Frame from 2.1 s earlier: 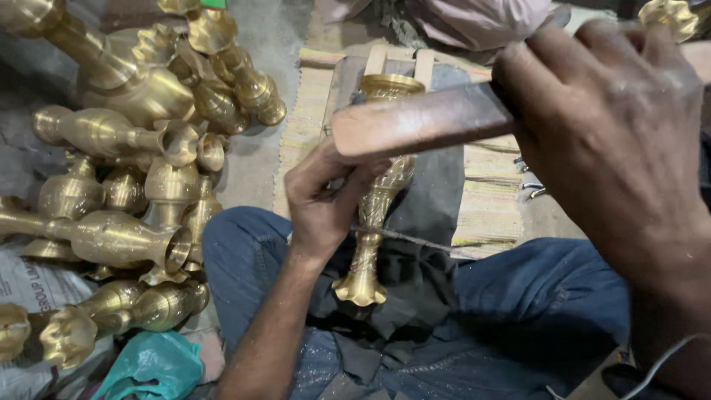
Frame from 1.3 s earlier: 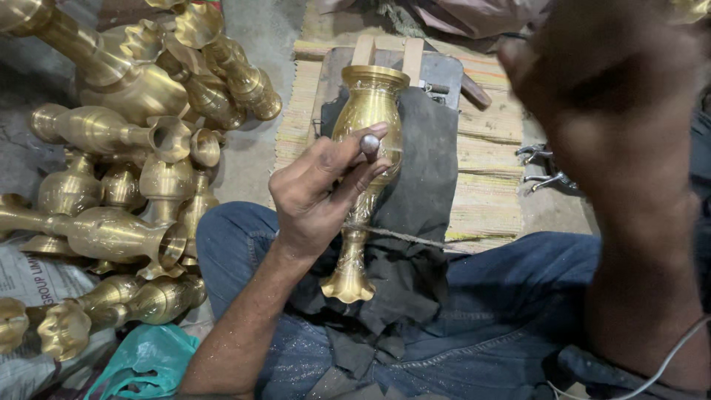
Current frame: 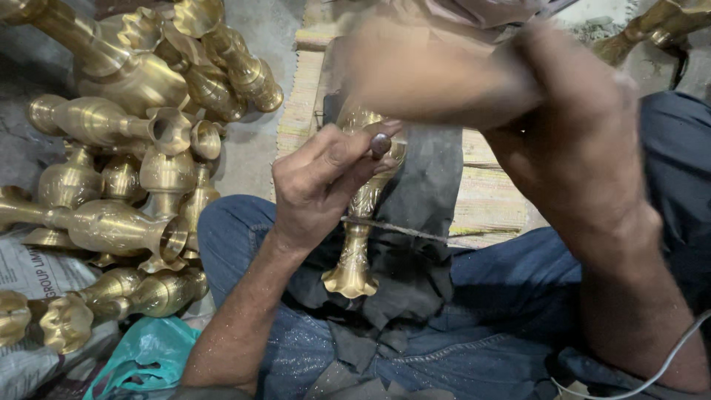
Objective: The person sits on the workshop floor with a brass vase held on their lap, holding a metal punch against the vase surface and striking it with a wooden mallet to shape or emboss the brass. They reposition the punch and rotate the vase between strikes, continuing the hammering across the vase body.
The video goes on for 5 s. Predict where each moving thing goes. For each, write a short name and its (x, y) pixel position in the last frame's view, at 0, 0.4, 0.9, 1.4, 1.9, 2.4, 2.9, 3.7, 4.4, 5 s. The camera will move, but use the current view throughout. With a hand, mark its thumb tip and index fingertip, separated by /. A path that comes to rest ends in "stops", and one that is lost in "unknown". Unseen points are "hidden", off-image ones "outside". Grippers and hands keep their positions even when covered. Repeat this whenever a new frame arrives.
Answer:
wooden block mallet: (478, 80) (491, 100) (461, 93) (437, 85) (430, 89) (411, 74) (350, 5) outside outside outside
metal punch: (379, 148) (368, 137) (357, 126) (350, 126) (343, 125) (337, 125) (306, 47) (332, 25) (352, 28) (352, 28)
engraved brass vase: (364, 193) (364, 193) (364, 193) (364, 193) (364, 193) (364, 193) (334, 138) (329, 117) stops
left hand: (378, 169)/(377, 138) (392, 162)/(378, 138) (368, 135)/(354, 111) (368, 137)/(357, 119) (371, 134)/(361, 114) (353, 133)/(339, 104) (317, 73)/(305, 27) (333, 50)/(337, 20) (349, 60)/(350, 23) (346, 58)/(351, 23)
right hand: (481, 90)/(507, 69) (540, 99)/(546, 81) (445, 68)/(465, 52) (451, 64)/(457, 58) (426, 74)/(446, 56) (398, 58)/(414, 34) (352, 46)/(371, 9) outside outside (428, 1)/outside

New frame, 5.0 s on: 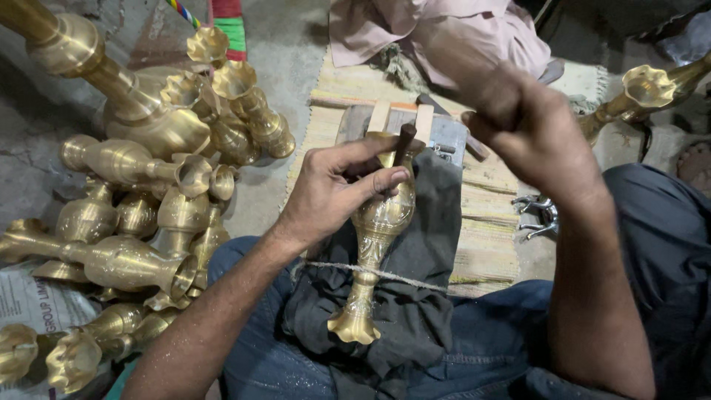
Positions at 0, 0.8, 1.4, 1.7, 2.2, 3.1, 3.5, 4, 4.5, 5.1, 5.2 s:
wooden block mallet: (478, 80) (474, 92) (454, 106) (485, 82) (464, 88) (450, 104) (450, 106) (530, 46) (462, 96) (523, 54) (460, 107)
metal punch: (402, 150) (401, 145) (402, 145) (403, 145) (399, 145) (402, 143) (402, 141) (392, 136) stops
left hand: (396, 178)/(399, 143) (400, 175)/(401, 140) (400, 174)/(406, 142) (399, 173)/(406, 140) (400, 174)/(401, 143) (400, 171)/(406, 141) (400, 170)/(406, 141) (392, 165)/(395, 135) stops
right hand: (468, 125)/(487, 111) (468, 126)/(474, 94) (468, 132)/(470, 107) (470, 120)/(486, 113) (467, 119)/(472, 82) (461, 127)/(463, 94) (463, 133)/(463, 89) (482, 96)/(509, 72) (478, 127)/(488, 84) (481, 115)/(490, 96) (482, 127)/(485, 99)

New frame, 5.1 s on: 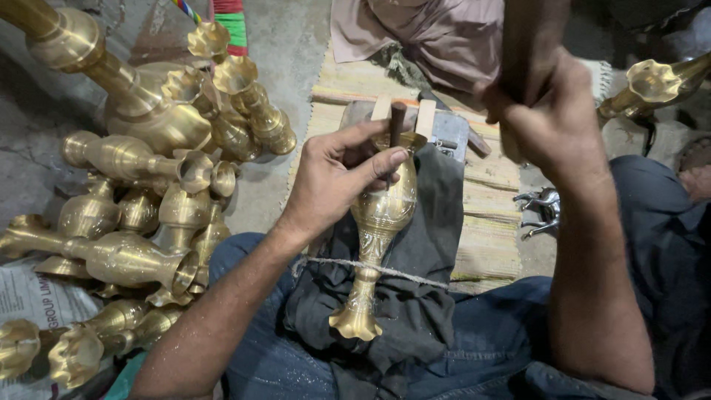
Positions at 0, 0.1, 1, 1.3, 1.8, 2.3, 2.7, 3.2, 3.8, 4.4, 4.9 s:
wooden block mallet: (531, 44) (466, 100) (391, 153) (409, 148) (414, 156) (465, 162) (496, 163) (479, 155) (454, 180) (513, 156) (455, 178)
metal punch: (396, 130) (400, 130) hidden hidden (371, 199) (403, 208) (403, 211) (406, 209) (402, 216) (407, 206) (401, 213)
engraved brass vase: (380, 222) (380, 222) (369, 228) (380, 229) (380, 236) (379, 242) stops
right hand: (488, 108)/(497, 88) (488, 121)/(491, 92) (389, 214)/(416, 137) (407, 212)/(420, 128) (409, 212)/(414, 136) (471, 180)/(483, 147) (474, 185)/(497, 169) (470, 177)/(483, 155) (473, 165)/(484, 154) (466, 180)/(479, 151) (462, 173)/(481, 169)

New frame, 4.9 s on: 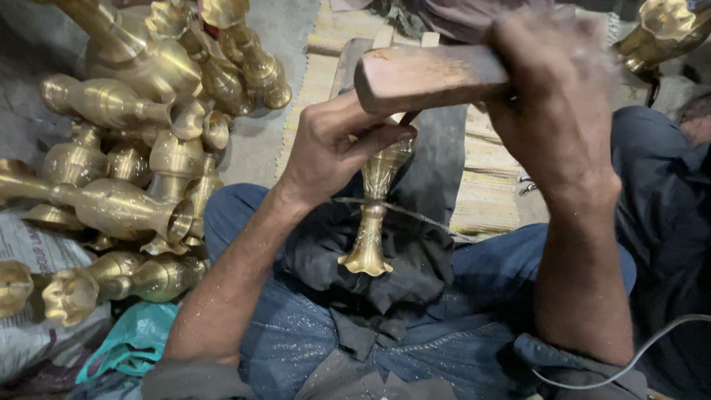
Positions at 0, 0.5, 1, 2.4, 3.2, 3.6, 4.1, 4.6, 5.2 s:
wooden block mallet: (467, 76) (475, 57) (474, 48) (477, 57) (469, 72) (464, 77) (469, 55) (459, 87) (406, 89)
metal punch: (408, 118) (413, 111) (409, 108) (402, 108) (391, 115) (385, 120) (386, 115) (377, 126) (280, 85)
left hand: (404, 137)/(408, 101) (403, 139)/(413, 94) (399, 135)/(408, 92) (391, 133)/(400, 99) (384, 132)/(397, 96) (382, 135)/(394, 96) (377, 141)/(388, 111) (374, 146)/(386, 116) (311, 110)/(297, 74)
right hand: (474, 70)/(495, 60) (481, 55)/(500, 44) (479, 60)/(506, 44) (504, 47)/(515, 31) (486, 76)/(495, 55) (477, 73)/(492, 38) (498, 77)/(501, 66) (485, 82)/(486, 62) (388, 145)/(420, 30)

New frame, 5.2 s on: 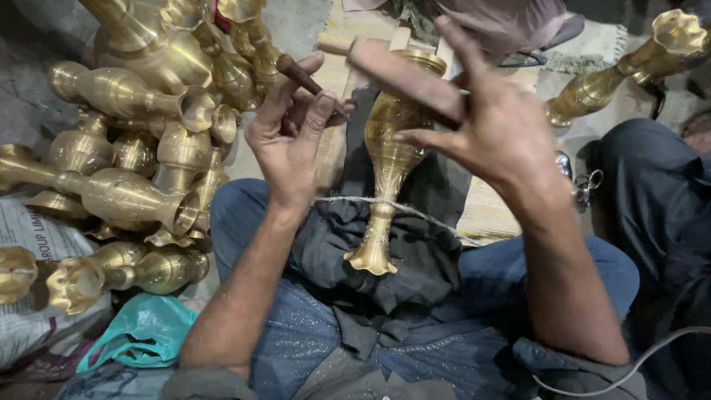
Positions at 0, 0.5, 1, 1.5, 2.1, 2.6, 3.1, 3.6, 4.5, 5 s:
wooden block mallet: (428, 91) (437, 85) (481, 64) (591, 59) (519, 86) (524, 52) (552, 59) (579, 64) (494, 78) (509, 56)
metal punch: (306, 81) (415, 111) (436, 112) stops
left hand: (334, 108)/(324, 71) (419, 136)/(414, 89) (438, 135)/(437, 92) (440, 136)/(442, 96) (435, 138)/(436, 99) (435, 140)/(438, 101) (434, 139)/(435, 102) (436, 141)/(440, 98) (432, 136)/(441, 98) (429, 141)/(439, 102)
right hand: (407, 146)/(446, 34) (423, 146)/(438, 55) (462, 119)/(495, 38) (538, 84)/(572, 40) (534, 82)/(553, 57) (520, 86)/(548, 64) (524, 80)/(552, 40) (531, 79)/(556, 72) (505, 77)/(532, 65) (500, 81)/(524, 64)

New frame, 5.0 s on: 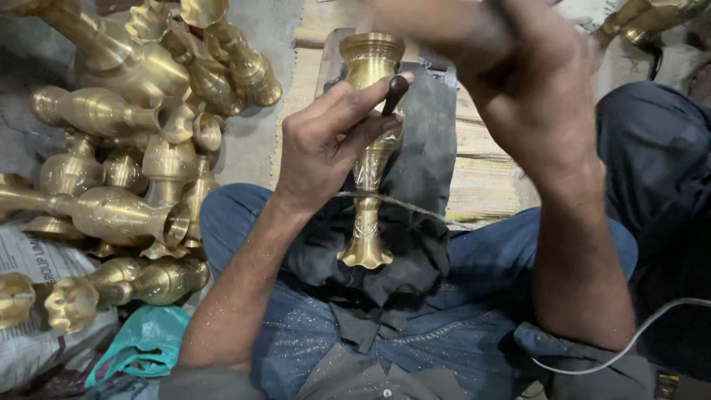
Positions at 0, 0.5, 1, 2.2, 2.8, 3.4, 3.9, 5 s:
wooden block mallet: (455, 24) (429, 77) (422, 57) (462, 35) (528, 29) (495, 18) (533, 28) (531, 31)
metal punch: (393, 97) hidden hidden (404, 94) (411, 98) (414, 96) (416, 94) (413, 100)
left hand: (390, 124)/(391, 82) (386, 130)/(391, 96) (351, 119)/(352, 93) (401, 125)/(406, 87) (405, 128)/(410, 89) (403, 130)/(410, 88) (405, 128)/(411, 83) (398, 127)/(408, 91)
right hand: (451, 52)/(472, 31) (465, 66)/(464, 19) (426, 61)/(446, 1) (468, 48)/(490, 20) (481, 54)/(503, 28) (482, 44)/(504, 23) (485, 45)/(502, 42) (479, 46)/(496, 36)

